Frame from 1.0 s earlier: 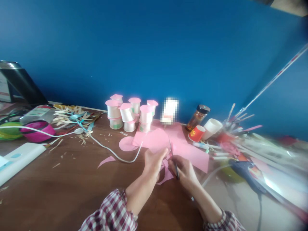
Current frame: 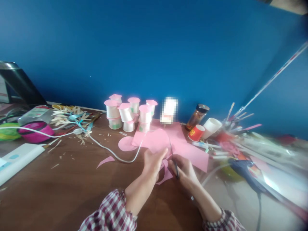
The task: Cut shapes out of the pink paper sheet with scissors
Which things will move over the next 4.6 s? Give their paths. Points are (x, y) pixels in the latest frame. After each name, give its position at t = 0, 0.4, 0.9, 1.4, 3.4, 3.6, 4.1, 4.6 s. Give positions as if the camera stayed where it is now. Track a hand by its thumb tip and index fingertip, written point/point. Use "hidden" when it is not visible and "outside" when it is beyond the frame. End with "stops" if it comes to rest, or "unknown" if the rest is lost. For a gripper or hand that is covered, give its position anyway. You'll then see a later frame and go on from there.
pink paper piece: (157, 141) (157, 140) (157, 141) (158, 141) hidden (159, 141) (159, 141) (149, 135)
right hand: (168, 163)/(170, 166) (168, 163)/(171, 166) (168, 162)/(168, 163) (169, 162)/(172, 166) (169, 162)/(173, 165) (169, 162)/(172, 165) (170, 162)/(172, 166) (171, 166)/(173, 157)

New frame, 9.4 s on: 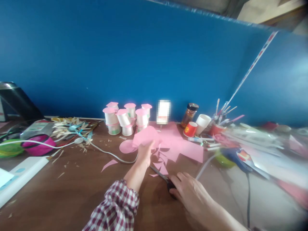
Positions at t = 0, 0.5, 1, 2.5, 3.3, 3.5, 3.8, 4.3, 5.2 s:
black-handled scissors: (167, 180) (167, 180) (167, 180) (181, 174) (170, 160) (169, 161) (170, 161) (173, 155) (174, 154)
pink paper piece: (146, 137) (146, 137) (147, 137) (145, 137) (146, 136) (146, 136) (147, 136) (157, 139) (158, 140)
left hand: (155, 140)/(153, 141) (155, 140)/(152, 140) (155, 140)/(152, 141) (155, 140)/(154, 141) (155, 139)/(152, 141) (157, 139)/(154, 140) (158, 140)/(157, 142) (166, 145)/(164, 147) (168, 146)/(166, 147)

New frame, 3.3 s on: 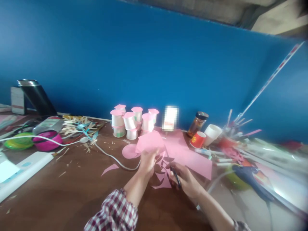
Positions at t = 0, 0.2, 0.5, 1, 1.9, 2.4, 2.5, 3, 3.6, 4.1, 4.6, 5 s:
black-handled scissors: (174, 172) (174, 173) (174, 173) (179, 167) (179, 166) (179, 166) stops
pink paper piece: (151, 142) (151, 143) (152, 143) (162, 147) stops
left hand: (160, 147)/(157, 148) (162, 147)/(159, 148) (163, 149)/(161, 151) (171, 155)/(169, 157) (174, 156)/(171, 157) stops
right hand: (168, 173)/(166, 170) (169, 172)/(167, 173) (169, 173)/(166, 173) (174, 166)/(172, 166) (175, 166)/(174, 169) (176, 165)/(172, 165) (176, 166)/(172, 165) (176, 166)/(173, 165) (177, 167)/(174, 166) (176, 167)/(174, 166) (177, 167)/(174, 166) (176, 169)/(175, 168)

